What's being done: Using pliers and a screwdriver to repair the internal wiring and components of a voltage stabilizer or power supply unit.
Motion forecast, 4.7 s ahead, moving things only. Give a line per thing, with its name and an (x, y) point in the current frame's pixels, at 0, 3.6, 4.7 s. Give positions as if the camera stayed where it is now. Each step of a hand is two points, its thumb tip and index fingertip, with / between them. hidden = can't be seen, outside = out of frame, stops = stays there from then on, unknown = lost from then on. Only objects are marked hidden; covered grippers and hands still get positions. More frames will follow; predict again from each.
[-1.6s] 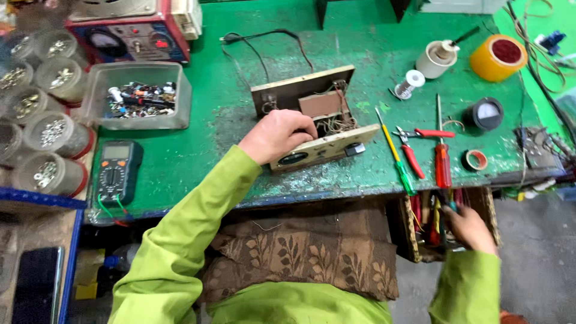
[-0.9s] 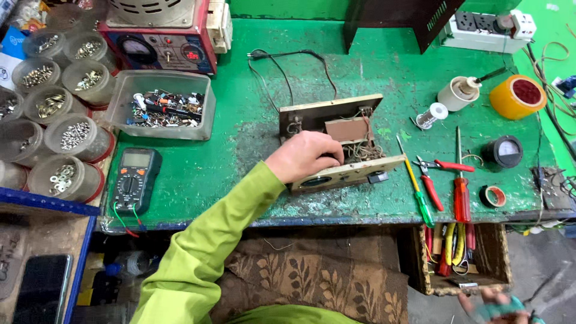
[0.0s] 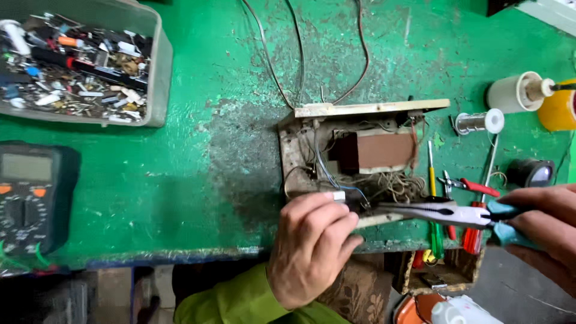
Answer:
open beige voltage stabilizer: (358, 162) (353, 162) (376, 169)
teal-handled long-nose pliers: (477, 216) (538, 290) (436, 286)
left hand: (366, 234)/(354, 213) (352, 220)/(357, 218) (389, 237)/(395, 217)
right hand: (507, 245)/(511, 226) outside/(575, 304) (435, 310)/(437, 280)

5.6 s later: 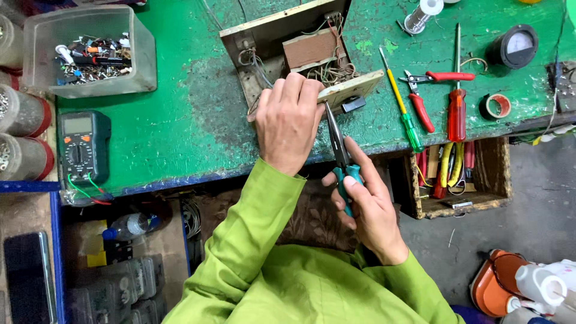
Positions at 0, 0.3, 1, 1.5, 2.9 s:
open beige voltage stabilizer: (300, 61) (299, 60) (297, 60) (298, 61) (291, 51)
teal-handled long-nose pliers: (344, 165) (343, 164) (344, 162) (345, 162) (362, 156)
left hand: (321, 106)/(318, 91) (321, 104)/(319, 92) (320, 104)/(318, 93) (322, 103)/(320, 92) (318, 101)/(312, 79)
right hand: (347, 180)/(347, 141) (346, 180)/(347, 141) (348, 175)/(348, 139) (347, 175)/(348, 138) (366, 169)/(366, 136)

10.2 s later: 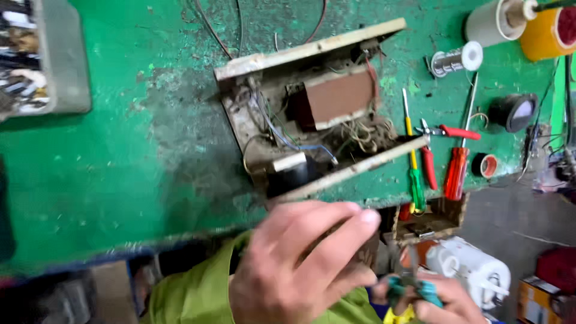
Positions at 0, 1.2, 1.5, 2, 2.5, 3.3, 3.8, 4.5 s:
open beige voltage stabilizer: (320, 115) (320, 115) (327, 124) (333, 128) (342, 139) (390, 192) (385, 194) (366, 158)
teal-handled long-nose pliers: (410, 281) (424, 257) (434, 260) (424, 256) (425, 255) (520, 202) (480, 165) (293, 216)
left hand: (377, 268)/(367, 212) (351, 179)/(373, 175) (352, 160)/(366, 160) (354, 158)/(362, 161) (358, 162)/(360, 169) (310, 255)/(301, 230) (343, 265)/(259, 205) (324, 42)/outside
right hand: (416, 301)/(399, 310) (420, 279)/(402, 274) (429, 277)/(414, 274) (421, 273)/(406, 269) (420, 271)/(408, 265) (496, 224)/(475, 212) (461, 192)/(433, 181) (294, 268)/(267, 221)

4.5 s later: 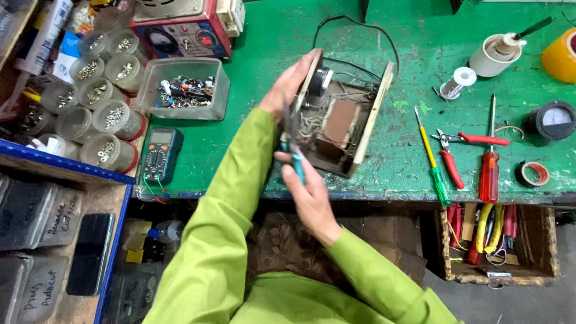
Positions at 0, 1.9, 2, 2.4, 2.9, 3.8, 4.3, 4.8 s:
open beige voltage stabilizer: (340, 115) hidden hidden (323, 117) (325, 116) (326, 119) (333, 118) (321, 118)
teal-handled long-nose pliers: (292, 142) (356, 124) (353, 119) (349, 107) (348, 104) (361, 107) (383, 98) (349, 92)
right hand: (287, 169)/(281, 152) (360, 106)/(346, 126) (353, 105)/(345, 124) (352, 105)/(347, 119) (349, 104)/(352, 119) (368, 106)/(367, 126) (394, 120)/(425, 121) (381, 104)/(382, 105)

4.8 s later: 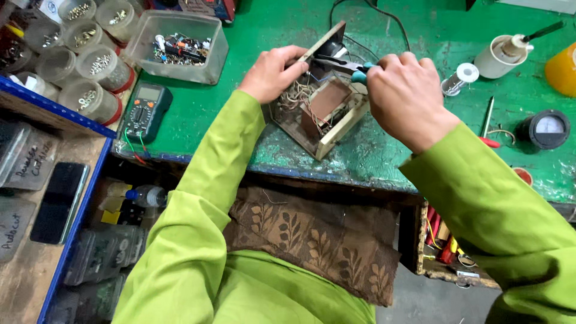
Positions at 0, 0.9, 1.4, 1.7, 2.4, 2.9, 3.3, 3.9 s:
left hand: (305, 64)/(311, 57) (307, 55)/(310, 58) (304, 53)/(309, 54) stops
right hand: (383, 86)/(384, 88) (380, 87)/(390, 98) (356, 88)/(385, 90) (372, 82)/(380, 86) (373, 93)/(371, 89) (367, 84)/(377, 89) (378, 92)/(375, 87) (358, 90)/(387, 96)

